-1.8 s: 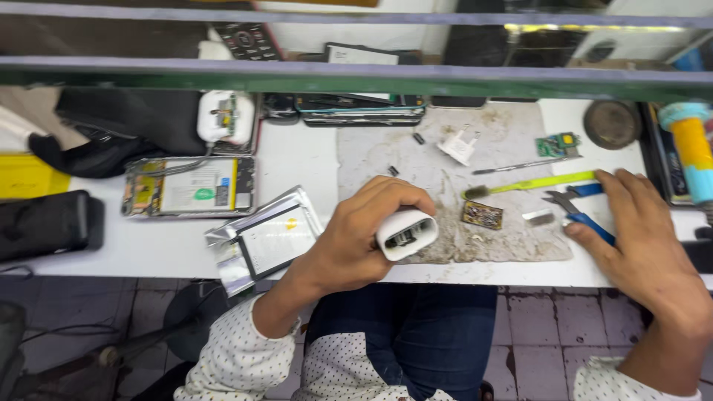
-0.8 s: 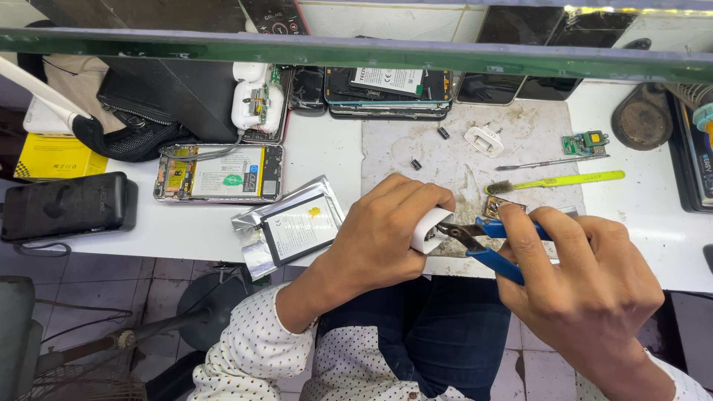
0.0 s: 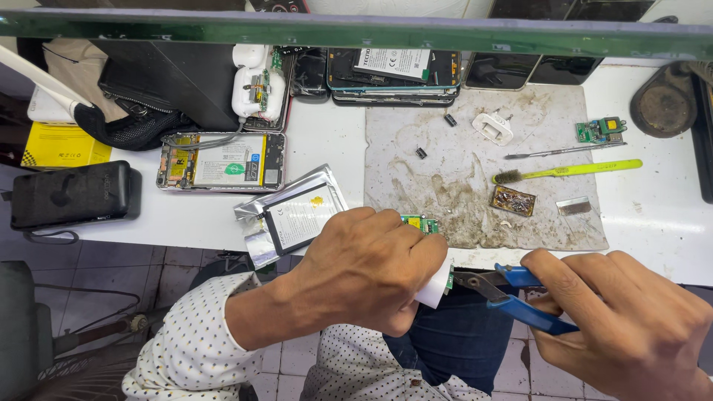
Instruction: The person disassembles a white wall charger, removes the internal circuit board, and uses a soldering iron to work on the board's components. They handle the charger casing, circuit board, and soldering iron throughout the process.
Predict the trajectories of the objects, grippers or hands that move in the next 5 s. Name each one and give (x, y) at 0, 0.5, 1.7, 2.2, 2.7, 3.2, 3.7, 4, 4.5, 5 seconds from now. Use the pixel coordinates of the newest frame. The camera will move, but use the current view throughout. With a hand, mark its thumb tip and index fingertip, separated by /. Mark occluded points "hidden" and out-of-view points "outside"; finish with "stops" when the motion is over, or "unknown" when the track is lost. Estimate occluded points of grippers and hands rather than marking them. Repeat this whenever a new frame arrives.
white charger casing: (432, 283) (432, 282) (437, 285) (436, 285) (373, 171) (357, 157) stops
blue-handled cutting pliers: (509, 292) (513, 293) (523, 297) (521, 299) (589, 252) (566, 247) (601, 204) (577, 184) stops
green charger circuit board with USB ports: (449, 282) (454, 282) (462, 289) (460, 293) (516, 216) (500, 213) (456, 217) (457, 222) (451, 238) (454, 239)
left hand: (401, 292)/(407, 266) (400, 293)/(403, 268) (405, 296)/(400, 271) (409, 294)/(407, 269) (374, 195)/(377, 150) (437, 237)/(433, 139) (454, 263)/(460, 192) (461, 270)/(468, 195) (439, 265)/(462, 196) (444, 259)/(455, 209)
right hand: (547, 305)/(537, 257) (555, 311)/(538, 259) (560, 311)/(545, 263) (557, 317)/(547, 267) (584, 283)/(581, 241) (561, 281)/(547, 245) (567, 231)/(613, 179) (553, 213)/(605, 160) (473, 245)/(484, 225) (481, 233)/(485, 218)

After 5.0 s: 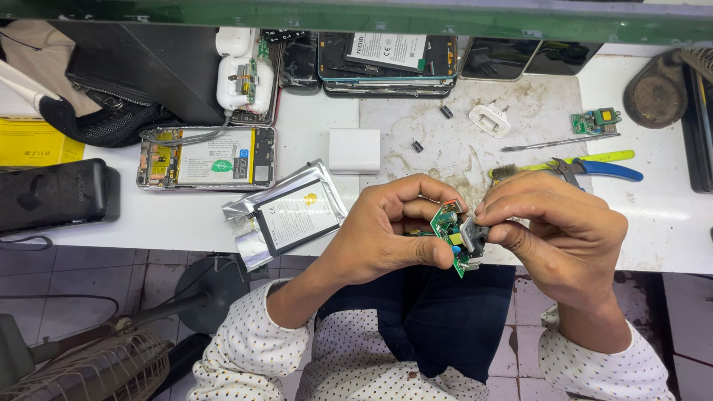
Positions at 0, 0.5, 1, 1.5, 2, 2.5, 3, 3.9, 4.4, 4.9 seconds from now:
left hand: (448, 259)/(458, 205) (465, 267)/(460, 208) (464, 273)/(468, 204) (452, 276)/(467, 199) (458, 278)/(457, 210) (459, 255)/(463, 218) (453, 249)/(463, 217) (447, 258)/(451, 226) (437, 239)/(450, 207) (440, 232)/(446, 200)
right hand: (486, 231)/(490, 216) (491, 223)/(491, 206) (488, 227)/(492, 212) (487, 242)/(498, 216) (494, 238)/(503, 206) (491, 233)/(501, 205) (491, 232)/(500, 204) (476, 249)/(482, 192) (480, 252)/(491, 200) (476, 247)/(488, 198)

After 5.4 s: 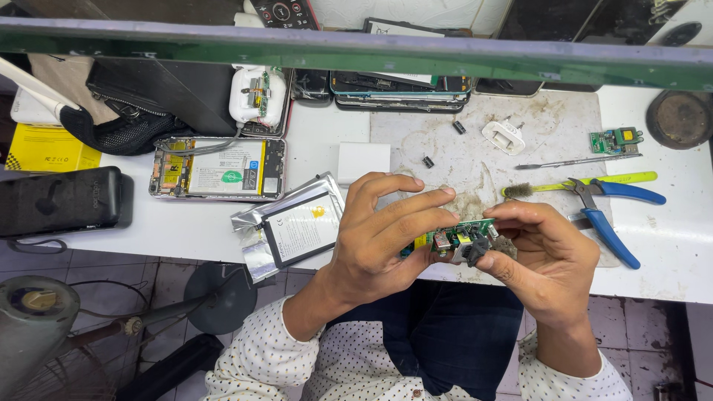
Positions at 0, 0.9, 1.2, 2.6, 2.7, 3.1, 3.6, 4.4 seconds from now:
left hand: (446, 247)/(450, 216) (449, 261)/(449, 212) (456, 269)/(444, 203) (455, 283)/(455, 227) (455, 286)/(454, 227) (453, 276)/(450, 223) (452, 269)/(451, 230) (457, 279)/(447, 234)
right hand: (481, 258)/(496, 212) (481, 260)/(495, 214) (477, 270)/(491, 212) (492, 266)/(487, 213) (492, 268)/(482, 212) (505, 264)/(491, 216) (460, 271)/(483, 223) (466, 279)/(475, 219)

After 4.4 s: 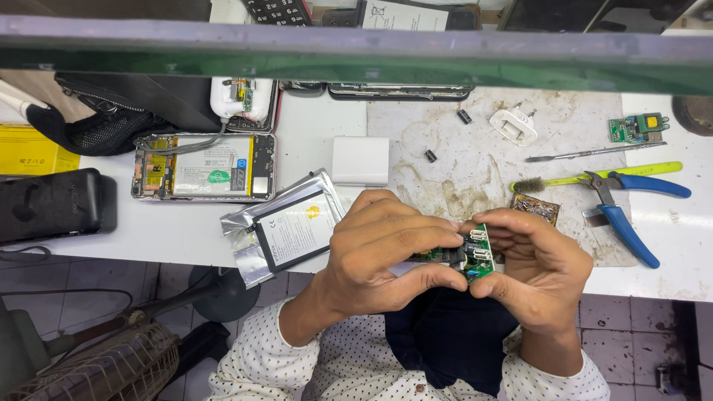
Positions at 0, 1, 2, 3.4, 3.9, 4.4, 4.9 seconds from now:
green charger circuit board with USB ports: (472, 253) (471, 251) (466, 253) (473, 261) (516, 229) (480, 230) (475, 227)
left hand: (463, 290)/(453, 241) (465, 296)/(453, 247) (461, 276)/(450, 235) (447, 265)/(458, 239) (428, 215)/(437, 199) (441, 228)/(451, 213) (443, 235)/(450, 211)
right hand: (473, 287)/(484, 217) (485, 276)/(473, 216) (479, 277)/(472, 214) (451, 289)/(474, 223) (521, 262)/(537, 197) (472, 259)/(510, 196) (463, 257)/(506, 199)

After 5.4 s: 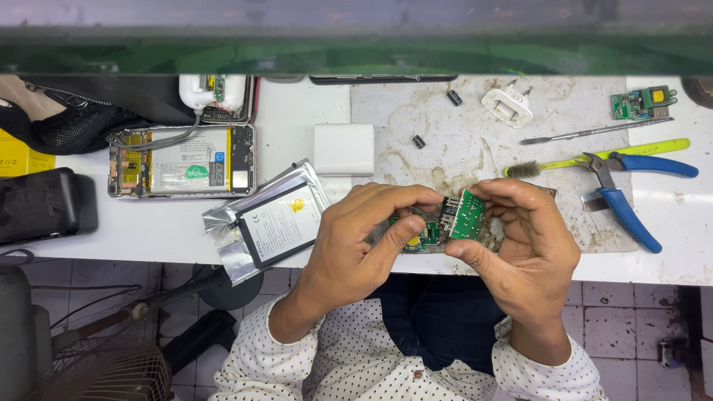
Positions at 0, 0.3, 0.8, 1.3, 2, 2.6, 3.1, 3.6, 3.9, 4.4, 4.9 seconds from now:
green charger circuit board with USB ports: (463, 216) (468, 212) (556, 197) (471, 195) (506, 206) (484, 216) (480, 225) (472, 222) (456, 238) (540, 248) (495, 240)
left hand: (427, 224)/(433, 197) (422, 215)/(432, 196) (379, 199)/(381, 188) (421, 204)/(425, 190) (427, 211)/(429, 185) (466, 247)/(459, 204) (466, 264)/(459, 215) (454, 259)/(456, 205) (432, 238)/(429, 192) unknown
right hand: (449, 245)/(490, 183) (451, 240)/(483, 182) (548, 221)/(597, 181) (449, 214)/(472, 168) (538, 219)/(540, 160) (485, 246)/(529, 170) (465, 249)/(542, 183) (451, 250)/(521, 185) (476, 278)/(519, 230) (545, 305)/(554, 253) (608, 267)/(675, 189)

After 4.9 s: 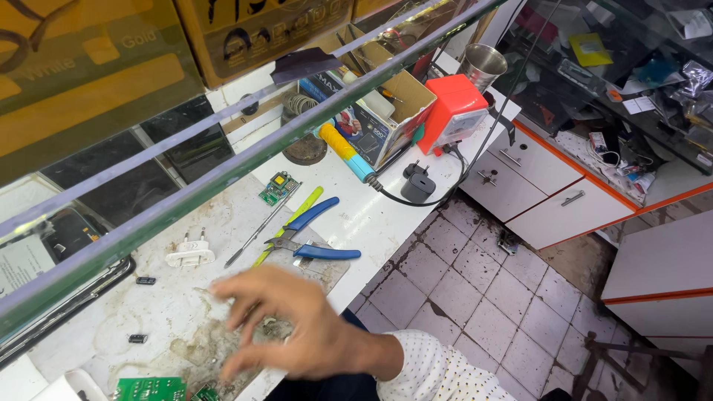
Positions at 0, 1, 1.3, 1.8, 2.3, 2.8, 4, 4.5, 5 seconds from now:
blue and yellow soldering iron: (333, 137) (359, 244) (314, 275) (300, 288) (315, 287) (325, 342) (338, 341) (365, 311) (363, 310)
right hand: (244, 348)/(230, 282) (367, 255)/(356, 261) (304, 275)/(313, 285) (277, 297)/(297, 300) (300, 307)/(316, 291) (318, 362)/(330, 336) (341, 384)/(334, 394) (372, 326)/(369, 318) (361, 327)/(367, 320)

